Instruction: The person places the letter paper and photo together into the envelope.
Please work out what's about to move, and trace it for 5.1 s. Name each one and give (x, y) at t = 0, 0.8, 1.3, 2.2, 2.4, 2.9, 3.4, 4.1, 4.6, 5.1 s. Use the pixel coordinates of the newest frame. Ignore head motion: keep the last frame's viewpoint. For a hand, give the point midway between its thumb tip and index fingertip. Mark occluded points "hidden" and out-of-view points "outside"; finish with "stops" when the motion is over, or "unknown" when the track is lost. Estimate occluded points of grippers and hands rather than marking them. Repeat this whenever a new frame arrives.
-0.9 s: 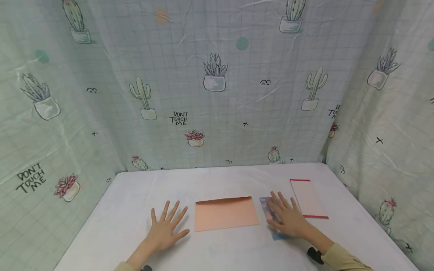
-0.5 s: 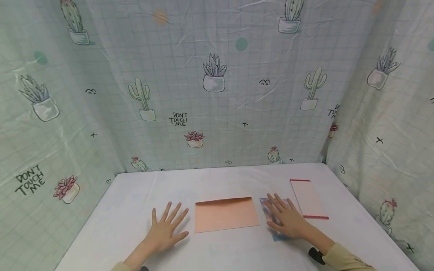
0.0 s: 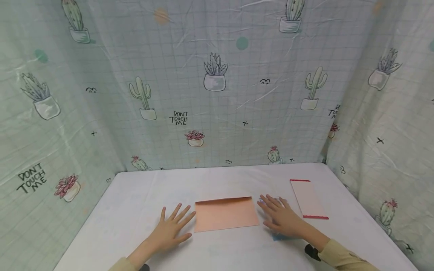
left hand: (191, 224) (200, 224) (204, 223) (204, 224) (204, 224) (202, 225) (201, 223) (200, 221) (199, 219) unknown
right hand: (260, 213) (249, 212) (242, 215) (237, 218) (237, 218) (237, 216) (238, 215) stops

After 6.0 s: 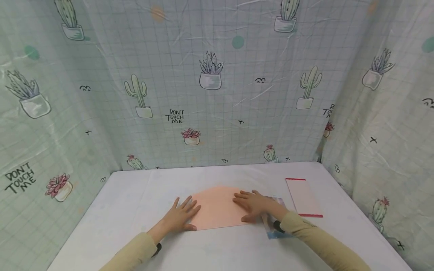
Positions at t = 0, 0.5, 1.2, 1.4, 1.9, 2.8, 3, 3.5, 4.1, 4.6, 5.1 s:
kitten photo: (274, 217) (274, 217) (274, 217) (274, 217) (274, 217) (275, 216) (275, 217) (276, 217) (277, 217) (277, 214) (276, 207)
right hand: (236, 210) (240, 212) (254, 203) (258, 201) (264, 198) (262, 205) (261, 206) (262, 206) (263, 204) (263, 198) (266, 186)

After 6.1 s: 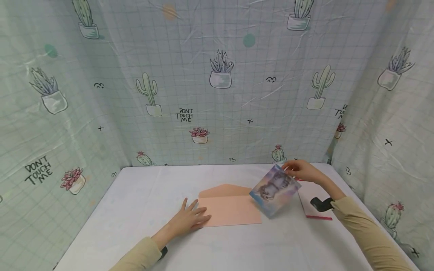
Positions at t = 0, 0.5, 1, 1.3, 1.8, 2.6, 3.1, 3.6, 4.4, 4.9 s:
kitten photo: (275, 191) (263, 179) (258, 176) (254, 179) (247, 183) (239, 187) (235, 188) (231, 190) (229, 192) (229, 194)
right hand: (283, 172) (277, 167) (272, 165) (268, 165) (259, 169) (251, 175) (246, 177) (243, 179) (242, 183) (242, 184)

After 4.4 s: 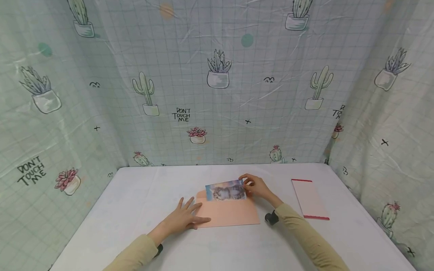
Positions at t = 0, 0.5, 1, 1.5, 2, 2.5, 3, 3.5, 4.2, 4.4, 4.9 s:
left hand: (202, 224) (203, 224) (201, 221) (198, 214) stops
right hand: (239, 184) (240, 185) (239, 190) (239, 193) (240, 195) (230, 200) (226, 200) (225, 201) (225, 205) stops

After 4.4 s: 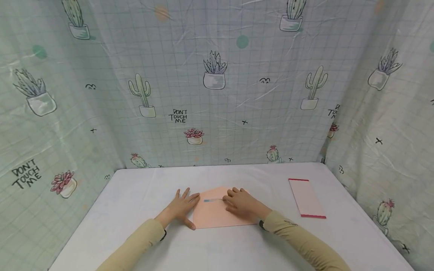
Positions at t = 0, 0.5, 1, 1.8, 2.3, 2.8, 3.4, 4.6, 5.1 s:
right hand: (223, 205) (226, 206) (235, 206) (260, 199) (280, 190) (293, 182) (296, 180) (294, 189) (297, 186)

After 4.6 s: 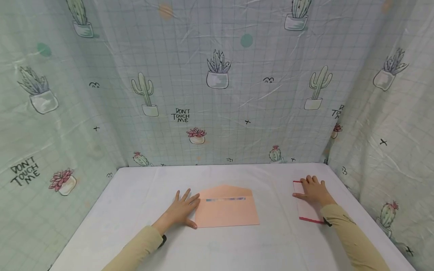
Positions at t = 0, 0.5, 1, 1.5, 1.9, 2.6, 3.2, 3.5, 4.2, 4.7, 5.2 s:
red-edged letter paper: (309, 200) (310, 202) (314, 205) (312, 202) (301, 191) (277, 179) (263, 183) (260, 184) (251, 187) (243, 189) (239, 191)
right hand: (297, 189) (300, 187) (308, 182) (312, 177) (309, 171) (296, 168) (282, 173) (279, 172) (265, 174) (258, 177) (255, 181)

